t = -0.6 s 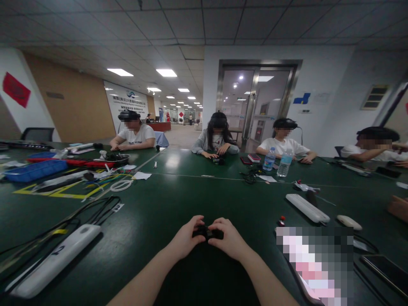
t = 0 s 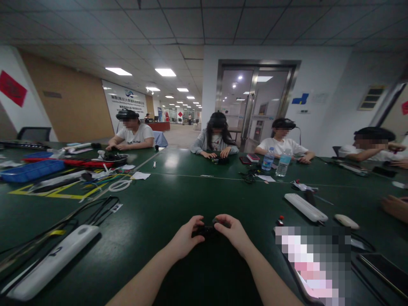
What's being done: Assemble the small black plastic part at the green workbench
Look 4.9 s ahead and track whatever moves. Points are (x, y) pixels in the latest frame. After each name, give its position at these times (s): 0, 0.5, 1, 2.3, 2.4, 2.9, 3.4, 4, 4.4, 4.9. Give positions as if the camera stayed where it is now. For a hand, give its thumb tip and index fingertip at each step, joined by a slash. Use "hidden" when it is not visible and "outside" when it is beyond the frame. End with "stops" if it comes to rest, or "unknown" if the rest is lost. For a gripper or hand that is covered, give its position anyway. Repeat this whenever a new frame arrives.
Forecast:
small black plastic part: (205, 230) (205, 232) (202, 230) (202, 230) (202, 231) (201, 232) (201, 230) (201, 229) (204, 227) (208, 221)
small silver metal piece: (215, 222) (224, 215) (223, 216) (219, 213) (220, 214) (219, 214) (219, 215) (219, 211) (217, 214) (215, 217)
left hand: (202, 239)/(203, 218) (202, 239)/(204, 219) (201, 237)/(205, 222) (198, 239)/(206, 226) (199, 239)/(206, 226) (197, 241)/(205, 228) (198, 238)/(205, 225) (197, 238)/(202, 223) (200, 235)/(205, 219) (203, 227)/(209, 215)
right hand: (216, 225)/(215, 220) (226, 215)/(223, 212) (226, 216)/(224, 211) (222, 213)/(220, 211) (221, 213)/(220, 212) (222, 214)/(220, 213) (222, 214)/(219, 211) (222, 212)/(219, 209) (220, 215)/(217, 211) (217, 219)/(216, 213)

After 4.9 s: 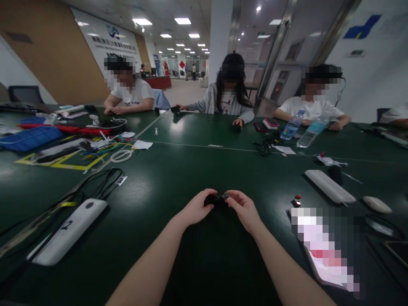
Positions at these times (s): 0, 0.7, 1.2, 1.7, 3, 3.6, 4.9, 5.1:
small black plastic part: (217, 200) (217, 198) (222, 195) (213, 203) (147, 193) (149, 192) stops
left hand: (212, 206)/(218, 194) (211, 197)/(215, 192) (224, 196)/(227, 192) (203, 205)/(206, 203) (143, 190)/(141, 188) (145, 188)/(143, 187) unknown
right hand: (227, 199)/(226, 192) (228, 197)/(226, 190) (231, 196)/(227, 191) (235, 192)/(229, 192) (239, 192)/(234, 190) stops

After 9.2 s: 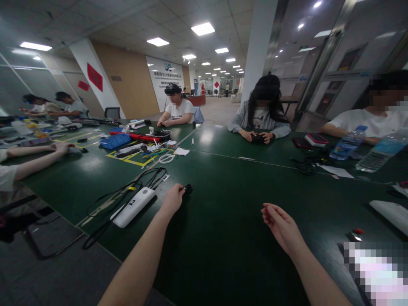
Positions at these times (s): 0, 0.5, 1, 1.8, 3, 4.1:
small black plastic part: (187, 189) (189, 189) (187, 190) (180, 189) (249, 210) (247, 207)
small silver metal piece: hidden hidden hidden hidden (253, 211) (277, 203)
left hand: (184, 191)/(184, 190) (185, 192)/(186, 191) (184, 196)/(186, 187) (180, 192)/(175, 184) (243, 212)/(245, 196) (244, 213)/(246, 201)
right hand: (270, 207)/(265, 204) (270, 207)/(265, 204) (270, 207)/(265, 204) (270, 207)/(264, 205) (264, 214)/(260, 205) (278, 206)/(276, 201)

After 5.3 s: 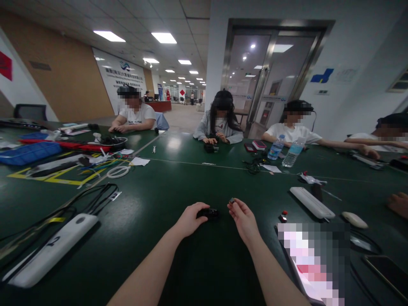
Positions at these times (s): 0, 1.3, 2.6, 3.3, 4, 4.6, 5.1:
small black plastic part: (208, 213) (210, 213) (127, 211) stops
small silver metal piece: (231, 201) (215, 210) hidden hidden hidden hidden hidden
left hand: (206, 217)/(211, 208) (214, 214)/(216, 211) (121, 212)/(122, 209) (124, 214)/(123, 212) (126, 217)/(126, 209) (122, 216)/(126, 212) (122, 216)/(128, 209)
right hand: (235, 204)/(233, 199) (219, 212)/(216, 205) (231, 205)/(227, 202) stops

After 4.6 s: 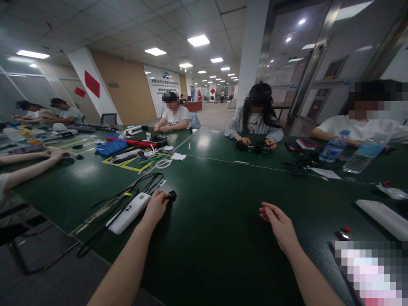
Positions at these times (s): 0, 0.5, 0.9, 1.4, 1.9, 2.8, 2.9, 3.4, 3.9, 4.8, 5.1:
small black plastic part: (172, 196) (172, 196) (172, 196) (172, 197) (173, 196) (171, 197) (171, 196) (172, 195) (173, 195) (169, 195) (214, 201)
left hand: (168, 200)/(170, 197) (167, 199)/(171, 194) (169, 199)/(169, 194) (169, 198)/(170, 194) (170, 197)/(172, 193) (169, 201)/(170, 192) (169, 200)/(169, 193) (169, 199)/(172, 192) (169, 200)/(172, 195) (171, 197)/(163, 187) (212, 205)/(209, 190)

